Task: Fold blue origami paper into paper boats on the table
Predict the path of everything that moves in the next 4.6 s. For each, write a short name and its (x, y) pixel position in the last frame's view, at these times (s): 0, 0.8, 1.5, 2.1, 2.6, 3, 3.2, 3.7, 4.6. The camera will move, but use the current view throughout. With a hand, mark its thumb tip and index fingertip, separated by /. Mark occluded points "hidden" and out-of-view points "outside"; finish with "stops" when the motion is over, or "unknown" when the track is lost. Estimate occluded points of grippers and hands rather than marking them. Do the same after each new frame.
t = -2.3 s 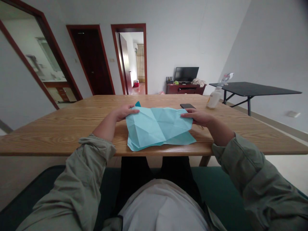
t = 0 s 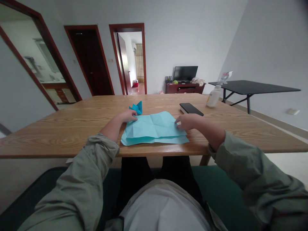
light blue paper sheet: (154, 126) (148, 130) (153, 129) stops
bright blue origami paper: (137, 108) (137, 108) (137, 108) (137, 108) (138, 108) (136, 107) (137, 108) (156, 96) (155, 110)
left hand: (137, 120)/(137, 119) (136, 120)/(134, 119) (156, 122)/(155, 118) (145, 123)/(140, 117) (135, 112)/(134, 111) (139, 116)/(136, 109) (132, 114)/(133, 113) (151, 106)/(150, 105) (154, 114)/(150, 104)
right hand: (177, 129)/(176, 125) (149, 126)/(150, 119) (154, 124)/(152, 118) (152, 122)/(155, 116) (153, 121)/(156, 115) (154, 121)/(156, 115) (155, 121)/(156, 116) (156, 101)/(164, 91) (154, 110)/(159, 98)

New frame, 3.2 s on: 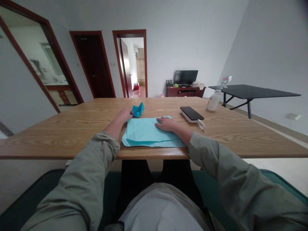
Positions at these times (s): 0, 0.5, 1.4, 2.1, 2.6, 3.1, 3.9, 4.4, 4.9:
bright blue origami paper: (138, 111) (157, 100) (155, 113) (156, 114) (153, 111) (153, 112) (151, 116) (155, 110) (152, 109)
left hand: (133, 116)/(134, 115) (152, 109)/(151, 108) (154, 118)/(151, 107) (155, 118)/(155, 113) (153, 111)/(150, 112) (153, 115)/(148, 108) (154, 115)/(152, 107) (155, 116)/(152, 104) (147, 109)/(148, 103)
right hand: (155, 124)/(157, 119) (157, 105)/(165, 95) (155, 114)/(159, 101) (157, 111)/(157, 106) (154, 112)/(154, 113) (155, 114)/(159, 100) (151, 126)/(147, 109) (156, 115)/(157, 102) (160, 113)/(155, 103)

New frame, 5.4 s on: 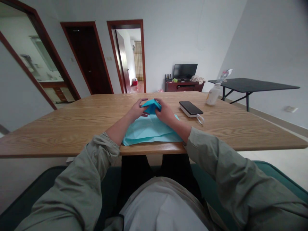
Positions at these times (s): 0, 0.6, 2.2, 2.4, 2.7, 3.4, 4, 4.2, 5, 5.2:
left hand: (150, 107)/(148, 100) (148, 104)/(147, 101) (155, 108)/(151, 98) (155, 107)/(152, 98) (153, 106)/(151, 108) (150, 104)/(149, 108) (151, 108)/(150, 108) (151, 109)/(149, 108) (149, 105)/(144, 105) (150, 108)/(149, 105)

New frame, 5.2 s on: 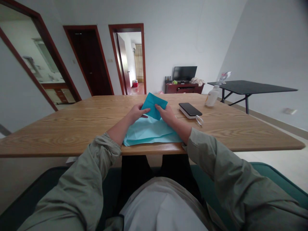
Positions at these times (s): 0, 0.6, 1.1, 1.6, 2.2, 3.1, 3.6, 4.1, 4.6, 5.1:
bright blue origami paper: (154, 106) (152, 106) (151, 105) (152, 103) (152, 104) (151, 106) (150, 105) (148, 105) (151, 103) (146, 107)
left hand: (151, 109)/(150, 107) (147, 110)/(148, 105) (146, 108)/(144, 105) (153, 111)/(151, 102) (154, 112)/(152, 101) (146, 108)/(147, 104) (140, 105)/(141, 102) (145, 97)/(144, 100) (152, 107)/(151, 98) (146, 102)/(145, 103)
right hand: (156, 105)/(154, 106) (154, 107)/(153, 104) (156, 107)/(160, 101) (154, 108)/(158, 107) (150, 115)/(152, 109) (156, 108)/(156, 108) (163, 109)/(160, 101) (156, 112)/(150, 101) (151, 109)/(150, 99) (149, 108)/(150, 101)

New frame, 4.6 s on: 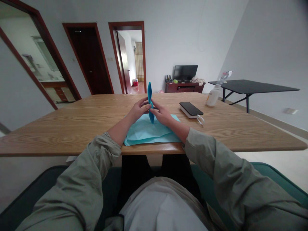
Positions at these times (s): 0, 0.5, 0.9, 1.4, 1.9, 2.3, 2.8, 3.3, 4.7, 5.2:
bright blue origami paper: (151, 103) (146, 106) (148, 110) (149, 113) (147, 107) (149, 105) (149, 103) (150, 104) (150, 101) (147, 101)
left hand: (152, 106)/(151, 97) (145, 101)/(145, 102) (148, 102)/(146, 105) (149, 103)/(149, 105) (150, 103)/(150, 105) (153, 108)/(152, 104) (152, 109)/(150, 103) (148, 106)/(145, 103) (141, 100)/(140, 98) (143, 98)/(140, 101)
right hand: (151, 109)/(149, 98) (149, 108)/(150, 100) (151, 106)/(153, 111) (152, 105)/(154, 109) (149, 112)/(150, 107) (148, 114)/(152, 104) (152, 112)/(156, 111) (161, 107)/(162, 107) (162, 103)/(161, 102) (158, 108)/(155, 105)

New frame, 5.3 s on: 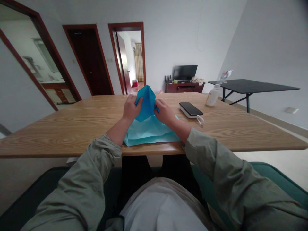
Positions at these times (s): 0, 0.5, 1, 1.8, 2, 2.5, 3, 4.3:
light blue paper sheet: (152, 128) (152, 128) (152, 128) (152, 128) (152, 128) (152, 128) (152, 128) (151, 106)
light blue paper sheet: (155, 140) (155, 140) (155, 140) (155, 140) (155, 140) (155, 140) (155, 140) (152, 108)
bright blue origami paper: (146, 103) (150, 101) (150, 95) (155, 119) (154, 123) (151, 125) (149, 124) (152, 107)
left hand: (142, 99)/(140, 103) (148, 107)/(150, 99) (136, 99)/(134, 97) (136, 111)/(135, 109) (135, 122)/(133, 120) (133, 122)/(132, 119) (133, 117)/(133, 112) (134, 106)/(133, 103)
right hand: (156, 110)/(153, 109) (153, 102)/(151, 107) (168, 94)/(165, 95) (171, 105)/(171, 107) (169, 115)/(172, 115) (169, 116)/(171, 115) (167, 114)/(168, 113) (175, 97)/(176, 94)

